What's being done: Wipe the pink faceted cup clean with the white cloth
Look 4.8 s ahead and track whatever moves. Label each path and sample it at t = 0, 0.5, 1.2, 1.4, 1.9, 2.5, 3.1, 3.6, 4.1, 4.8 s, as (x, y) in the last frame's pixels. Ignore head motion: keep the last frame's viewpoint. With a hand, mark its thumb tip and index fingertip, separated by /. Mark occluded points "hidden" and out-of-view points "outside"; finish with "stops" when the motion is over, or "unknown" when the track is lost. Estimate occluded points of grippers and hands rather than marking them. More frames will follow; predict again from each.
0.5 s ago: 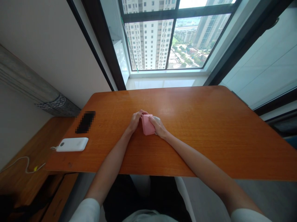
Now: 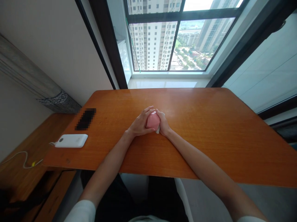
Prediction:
pink faceted cup: (153, 121) (153, 122) (154, 124) (155, 127) (153, 127) (153, 127) (154, 128) (152, 127) (154, 127) (155, 127)
white cloth: (158, 130) (162, 117) (159, 132) (160, 134) (163, 123) (162, 123) (161, 125) (162, 124) (162, 123) (163, 125)
left hand: (156, 132)/(154, 110) (156, 120)/(153, 111) (158, 139)/(158, 117) (158, 139)/(158, 120) (155, 125)/(154, 117) (158, 139)/(155, 119) (157, 143)/(158, 121) (153, 138)/(153, 115) (157, 140)/(158, 119) (155, 145)/(158, 119)
right hand: (157, 109)/(153, 116) (157, 112)/(154, 121) (159, 109)/(153, 119) (160, 111)/(153, 121) (158, 121)/(158, 132) (157, 124)/(155, 131) (162, 120)/(156, 130) (158, 122)/(160, 133) (163, 117)/(154, 127) (163, 118)/(159, 129)

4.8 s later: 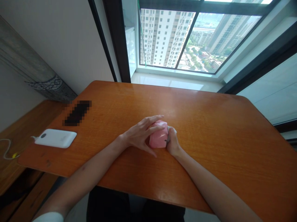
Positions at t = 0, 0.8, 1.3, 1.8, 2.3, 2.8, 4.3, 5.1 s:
white cloth: (168, 134) (169, 132) (175, 128) (175, 129) (175, 128) (170, 128) (169, 130) (167, 133)
left hand: (156, 157)/(165, 127) (159, 148)/(165, 124) (164, 141)/(163, 119) (164, 139)/(163, 119) (162, 147)/(161, 114) (159, 147)/(164, 124) (157, 151)/(164, 123) (154, 152)/(161, 124)
right hand: (170, 126)/(162, 138) (172, 123)/(160, 130) (170, 123)/(160, 132) (170, 121)/(161, 131) (170, 120)/(160, 130) (172, 120)/(160, 129) (172, 121)/(158, 131) (170, 125)/(159, 135)

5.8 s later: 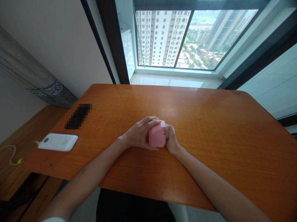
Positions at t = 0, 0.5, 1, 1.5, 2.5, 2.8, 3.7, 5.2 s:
left hand: (158, 152)/(162, 123) (160, 153)/(161, 122) (159, 150)/(159, 121) (154, 154)/(161, 123) (156, 151)/(157, 119) (157, 149)/(157, 120) (156, 151)/(160, 123) (158, 151)/(163, 125)

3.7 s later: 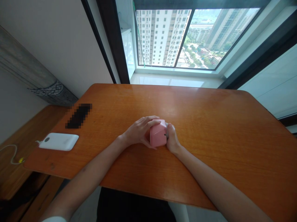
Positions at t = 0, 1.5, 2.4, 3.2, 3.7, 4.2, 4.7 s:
left hand: (156, 151)/(160, 123) (158, 151)/(163, 124) (158, 153)/(158, 117) (157, 152)/(161, 122) (158, 151)/(159, 121) (155, 155)/(158, 118) (158, 152)/(164, 127)
right hand: (168, 122)/(162, 134) (167, 124)/(162, 136) (165, 128)/(162, 139) (167, 126)/(159, 136) (166, 126)/(160, 136) (163, 130)/(164, 140) (164, 129)/(164, 140)

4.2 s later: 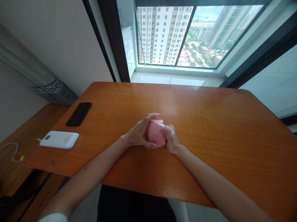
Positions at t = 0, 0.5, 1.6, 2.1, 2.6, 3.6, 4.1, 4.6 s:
left hand: (156, 153)/(158, 116) (158, 151)/(165, 126) (157, 140)/(161, 122) (156, 139)/(160, 117) (157, 144)/(163, 121) (158, 139)/(159, 120) (155, 153)/(162, 121) (159, 146)/(162, 117)
right hand: (164, 128)/(165, 139) (165, 127)/(164, 138) (156, 132)/(163, 139) (153, 134)/(161, 139) (162, 120)/(157, 125) (157, 128)/(163, 138) (162, 122)/(165, 135) (165, 120)/(162, 130)

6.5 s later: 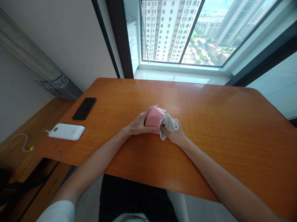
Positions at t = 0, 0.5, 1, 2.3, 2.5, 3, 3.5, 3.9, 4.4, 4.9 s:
pink faceted cup: (155, 120) (155, 119) (159, 122) (160, 127) (158, 127) (161, 123) (158, 127) stops
white cloth: (169, 125) (166, 127) (176, 124) (175, 126) (173, 129) (176, 125) (174, 127) (173, 128) (172, 128) (171, 130)
left hand: (159, 133)/(162, 110) (156, 133)/(160, 106) (157, 133)/(161, 115) (160, 141)/(162, 113) (159, 147)/(161, 109) (159, 146)/(158, 106) (160, 142)/(163, 117) (160, 147)/(161, 114) (160, 145)/(162, 114) (158, 129)/(162, 125)
right hand: (158, 125)/(162, 127) (159, 125)/(158, 130) (160, 123)/(163, 123) (162, 125)/(165, 130) (161, 128)/(162, 130) (166, 124)/(164, 126) (164, 126)/(166, 132) (163, 127)/(167, 133) (161, 128)/(162, 130) (162, 129)/(162, 132)

